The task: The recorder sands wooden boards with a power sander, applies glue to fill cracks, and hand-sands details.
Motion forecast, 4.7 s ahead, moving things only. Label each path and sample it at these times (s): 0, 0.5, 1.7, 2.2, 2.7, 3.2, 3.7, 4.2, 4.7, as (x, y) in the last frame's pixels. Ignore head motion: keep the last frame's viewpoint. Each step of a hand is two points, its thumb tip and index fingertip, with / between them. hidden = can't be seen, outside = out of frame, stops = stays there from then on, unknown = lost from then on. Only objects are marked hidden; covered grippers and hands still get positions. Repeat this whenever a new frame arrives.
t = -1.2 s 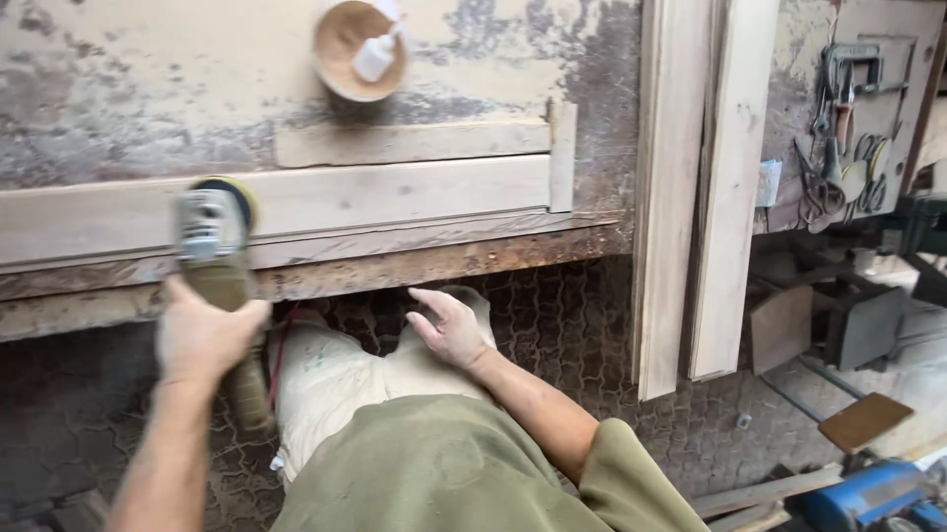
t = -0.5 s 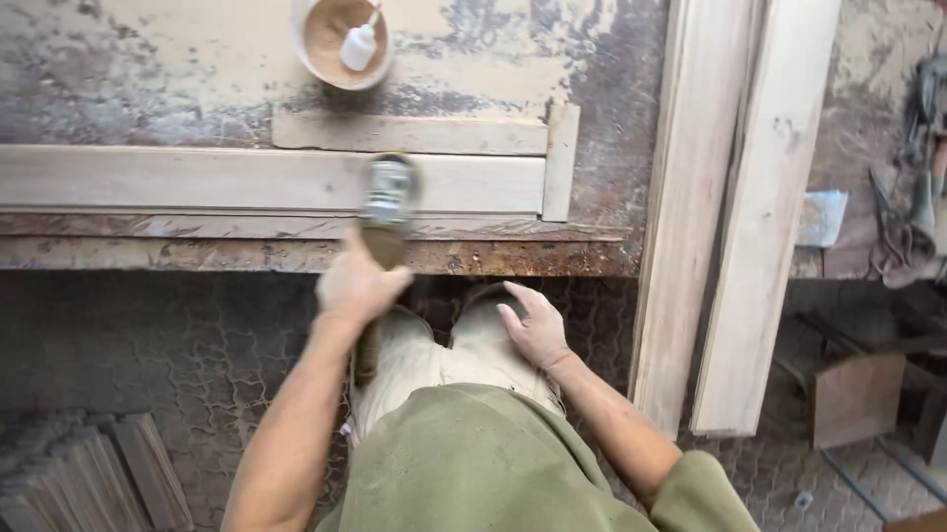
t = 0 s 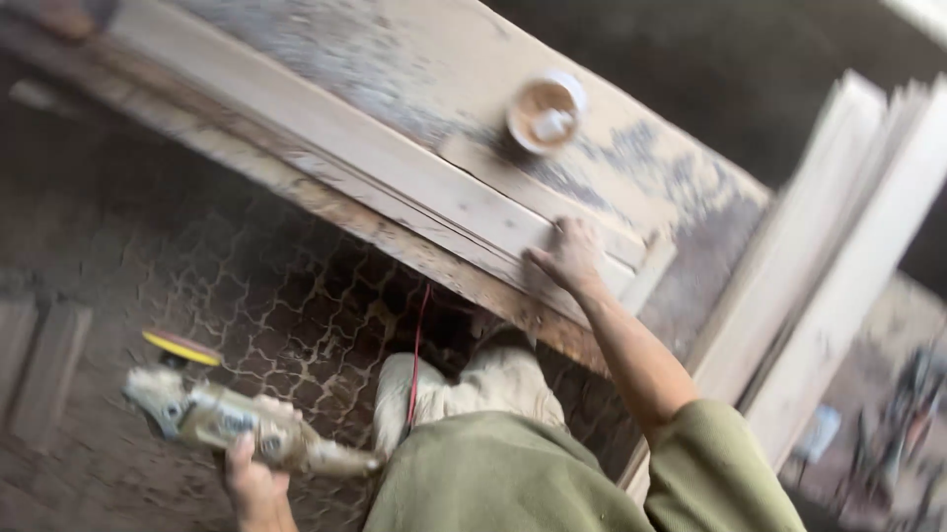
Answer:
power sander with yellow disc: (237, 423) (180, 527) (54, 466) (73, 457) (78, 452) (101, 453) (76, 467) outside (208, 283)
long pale wooden board: (355, 155) (326, 174) (174, 294) (174, 321) (171, 323) (167, 323) (144, 290) (144, 290) (225, 111)
left hand: (254, 438)/(259, 398) (227, 520)/(238, 481) (193, 472)/(168, 487) (201, 468)/(183, 482) (203, 467)/(185, 479) (223, 469)/(203, 479) (209, 469)/(185, 489) (130, 447)/(126, 432) (218, 286)/(243, 292)
right hand: (528, 250)/(554, 225) (464, 275)/(498, 279) (184, 359)/(194, 360) (192, 370)/(202, 371) (190, 371)/(202, 372) (195, 371)/(205, 373) (182, 371)/(194, 376) (159, 445)/(179, 428) (329, 354)/(334, 340)

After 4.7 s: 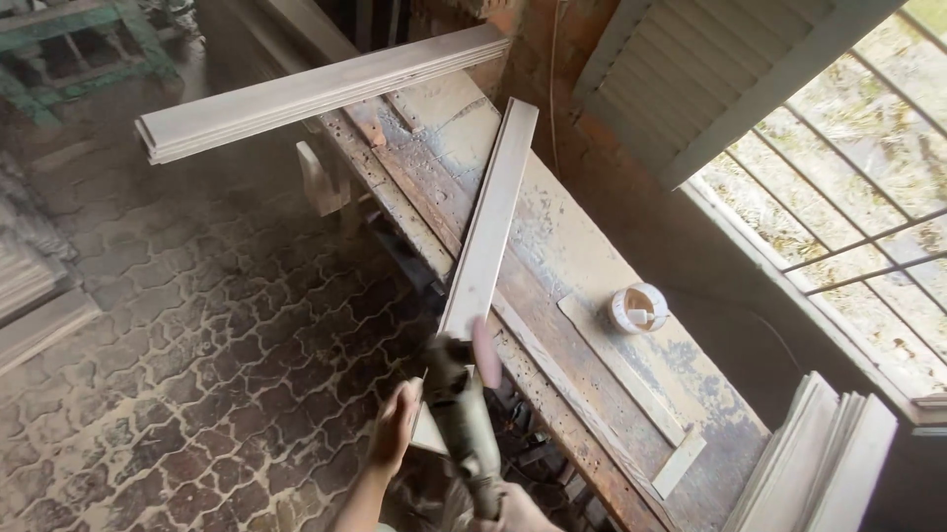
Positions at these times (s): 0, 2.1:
power sander with yellow disc: (463, 414) (601, 387)
left hand: (412, 403)/(412, 412) (420, 241)/(420, 230)
right hand: (491, 519)/(489, 502) (295, 511)/(307, 521)

